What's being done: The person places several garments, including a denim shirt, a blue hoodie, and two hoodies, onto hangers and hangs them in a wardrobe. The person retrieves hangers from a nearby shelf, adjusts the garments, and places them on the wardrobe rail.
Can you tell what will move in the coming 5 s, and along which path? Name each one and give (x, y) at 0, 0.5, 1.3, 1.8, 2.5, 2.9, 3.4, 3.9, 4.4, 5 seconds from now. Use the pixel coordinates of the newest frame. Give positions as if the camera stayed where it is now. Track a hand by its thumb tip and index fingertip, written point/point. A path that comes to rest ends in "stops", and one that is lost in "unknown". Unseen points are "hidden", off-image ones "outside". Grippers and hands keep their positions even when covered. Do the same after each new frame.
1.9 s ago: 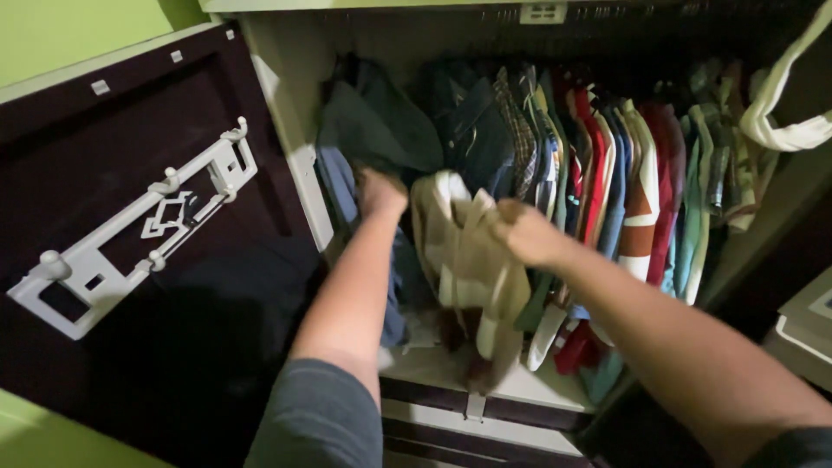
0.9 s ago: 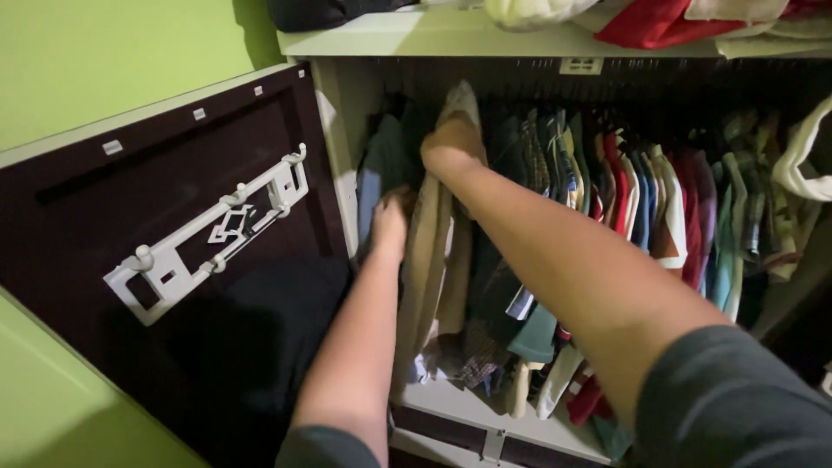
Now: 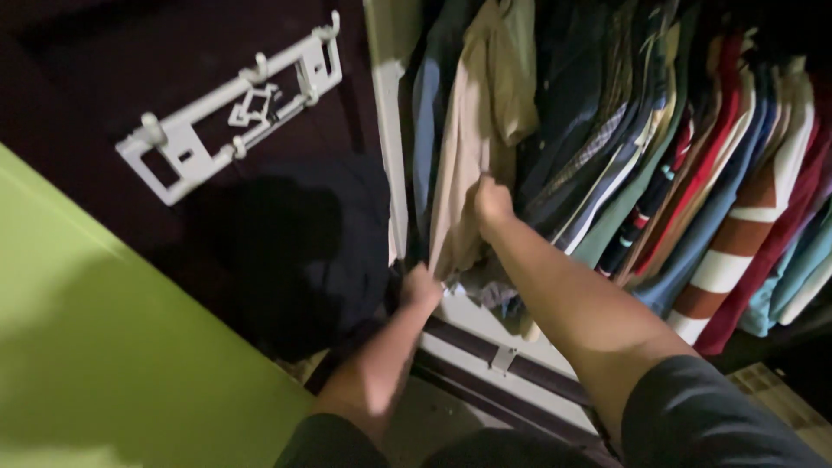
beige hoodie on a hanger: (478, 137) (411, 157) hidden hidden hidden hidden hidden hidden hidden hidden
left hand: (434, 277)/(428, 270) (337, 339)/(333, 329) outside unknown
right hand: (487, 172)/(476, 191) (408, 270)/(407, 245) outside outside unknown

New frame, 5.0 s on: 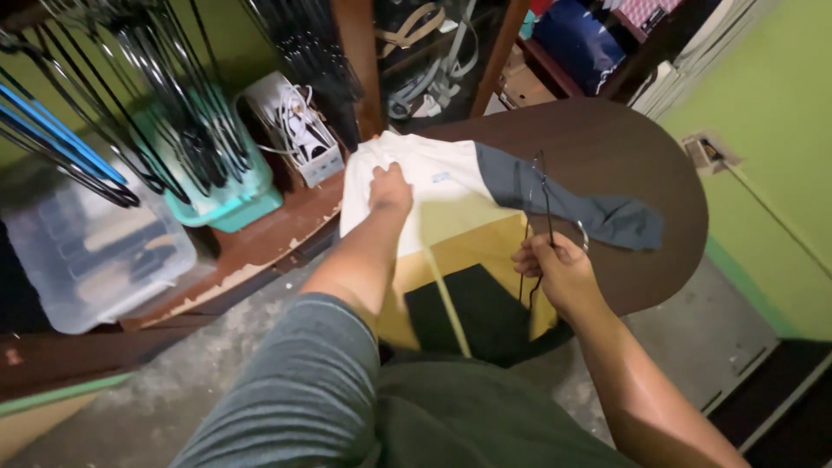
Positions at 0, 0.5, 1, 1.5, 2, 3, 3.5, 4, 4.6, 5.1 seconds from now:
white, tan and navy zip hoodie: (449, 241) (459, 242) (486, 272) (468, 274) (462, 271) (496, 311) (473, 353) (575, 411) outside outside
black wire hanger: (543, 231) (604, 237) (487, 180) (448, 191) (507, 221) (435, 244) (439, 237) (567, 243) (504, 328) outside
left hand: (406, 188)/(395, 174) (407, 183)/(404, 176) (474, 254)/(473, 249) (465, 290)/(468, 273) (431, 223)/(407, 220) (424, 256)/(413, 247) (486, 294)/(473, 282) (483, 277)/(487, 261) outside outside
right hand: (538, 240)/(526, 247) (609, 238)/(593, 246) (467, 206)/(481, 145) (439, 215)/(444, 179) (523, 215)/(517, 215) (430, 226)/(429, 233) (437, 260)/(426, 255) (587, 263)/(566, 250) (505, 352)/(492, 345) outside

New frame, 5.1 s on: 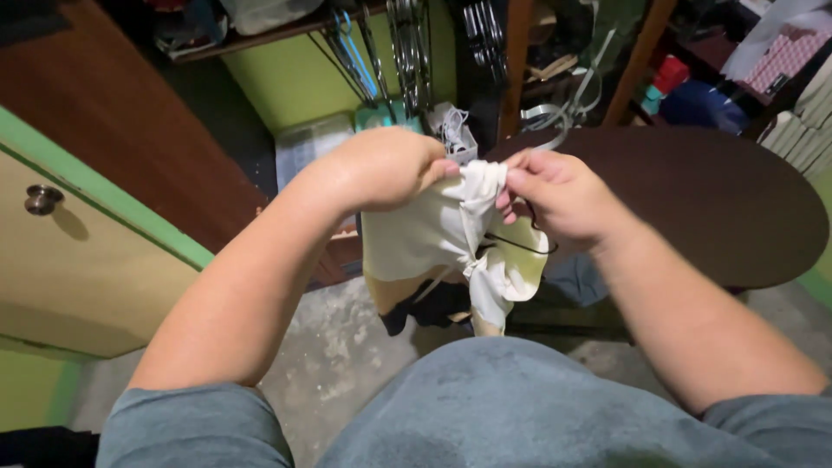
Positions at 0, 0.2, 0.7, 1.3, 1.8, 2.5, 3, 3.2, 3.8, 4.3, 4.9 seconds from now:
white, tan and navy zip hoodie: (435, 247) (420, 265) (369, 254) (393, 253) (452, 255) (578, 240) (669, 222) (659, 222) (609, 259) (602, 254) (608, 251)
black wire hanger: (523, 195) (511, 195) (403, 171) (417, 182) (483, 154) (579, 120) (687, 113) (667, 127) (632, 183) stops
left hand: (455, 169)/(433, 177) (436, 190)/(408, 186) (307, 173)/(281, 176) (343, 206)/(325, 207) (399, 180)/(379, 181) (499, 147)/(471, 140) (615, 140)/(596, 129) (618, 148)/(607, 134) (605, 277)/(595, 276) (621, 266)/(602, 265) (626, 280)/(621, 283)
right hand: (521, 166)/(503, 180) (498, 217)/(500, 245) (490, 256)/(522, 249) (517, 213)/(518, 195) (559, 214)/(546, 200) (733, 152)/(722, 157) (799, 188)/(793, 177) (760, 185)/(752, 175) (620, 254)/(614, 248) (619, 257)/(618, 254) (638, 215)/(633, 214)

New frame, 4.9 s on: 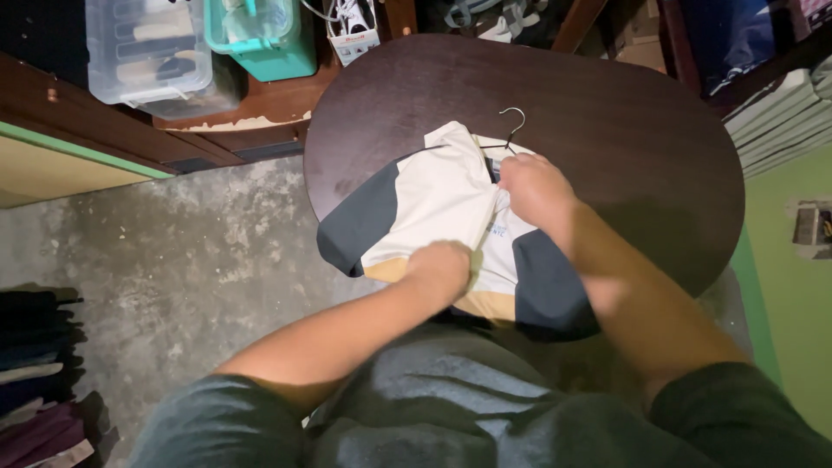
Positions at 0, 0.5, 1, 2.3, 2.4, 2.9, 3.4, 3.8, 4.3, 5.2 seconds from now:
white, tan and navy zip hoodie: (455, 227) (464, 256) (459, 256) (151, 347) (166, 349) (160, 378) (193, 386) (199, 393) (161, 419) (201, 411)
black wire hanger: (504, 147) (505, 172) (507, 180) outside outside outside outside outside (26, 383) (133, 395)
left hand: (456, 271)/(458, 268) (429, 205)/(418, 178) (437, 212)/(428, 209) outside outside outside outside outside outside (86, 226)/(111, 218)
right hand: (510, 184)/(505, 182) (496, 186)/(508, 176) (506, 190)/(518, 186) (307, 342)/(294, 279) (295, 290)/(308, 246) (344, 406)/(403, 453) (485, 410)/(510, 399) (378, 353)/(387, 322) (289, 355)/(303, 305) (298, 432)/(266, 395)

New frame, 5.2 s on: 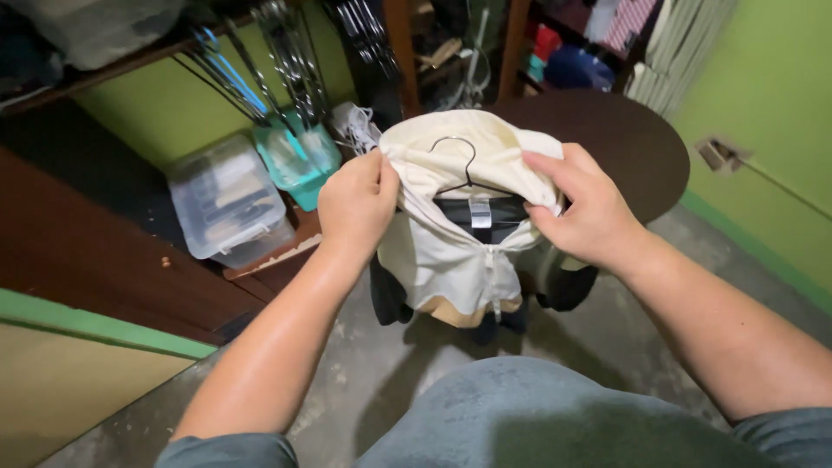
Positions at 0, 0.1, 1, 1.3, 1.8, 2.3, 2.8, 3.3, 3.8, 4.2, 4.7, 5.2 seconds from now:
white, tan and navy zip hoodie: (468, 254) (476, 253) (756, 178) (778, 179) (702, 161) (627, 160) (734, 187) outside outside outside outside outside
black wire hanger: (471, 186) (483, 182) outside outside outside outside outside outside outside outside outside hidden
left hand: (390, 163)/(384, 174) (408, 177)/(404, 176) (632, 73)/(616, 87) (678, 64)/(643, 74) (649, 33)/(643, 18) (476, 136)/(481, 132) (641, 104)/(631, 102) outside outside outside outside unknown
right hand: (534, 209)/(526, 159) (545, 204)/(546, 155) outside outside outside (805, 26)/(812, 19) outside outside outside outside outside unknown

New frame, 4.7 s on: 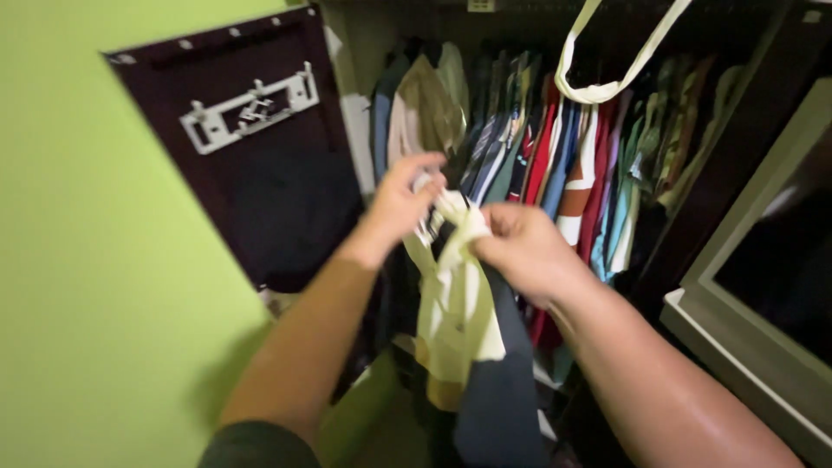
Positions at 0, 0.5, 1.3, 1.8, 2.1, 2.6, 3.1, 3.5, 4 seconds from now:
beige hoodie on a hanger: (422, 124) (432, 80) (402, 81) (362, 71) (350, 55) (350, 21) stops
white, tan and navy zip hoodie: (468, 319) (486, 207) (426, 136) (391, 121) (399, 133) (407, 136) (405, 130) (436, 140) (422, 139)
black wire hanger: (449, 202) (476, 84) (421, 32) (416, 19) (407, 19) (399, 15) (399, 15) (399, 15) hidden
dark denim shirt: (478, 117) (478, 117) (478, 117) (478, 117) (478, 117) (478, 117) (414, 92) (448, 83) hidden
left hand: (436, 176)/(439, 163) (491, 56)/(481, 49) (447, 97)/(449, 107) (391, 61)/(406, 65) (383, 33)/(401, 33) (391, 61)/(386, 62) (408, 66)/(404, 62) (449, 40)/(445, 22) (457, 8)/outside
right hand: (471, 246)/(461, 238) (494, 137)/(487, 132) (432, 53)/(433, 60) (399, 35)/(410, 31) (388, 45)/(407, 42) (437, 74)/(446, 77) (448, 60)/(456, 61) (502, 45)/(513, 36) outside

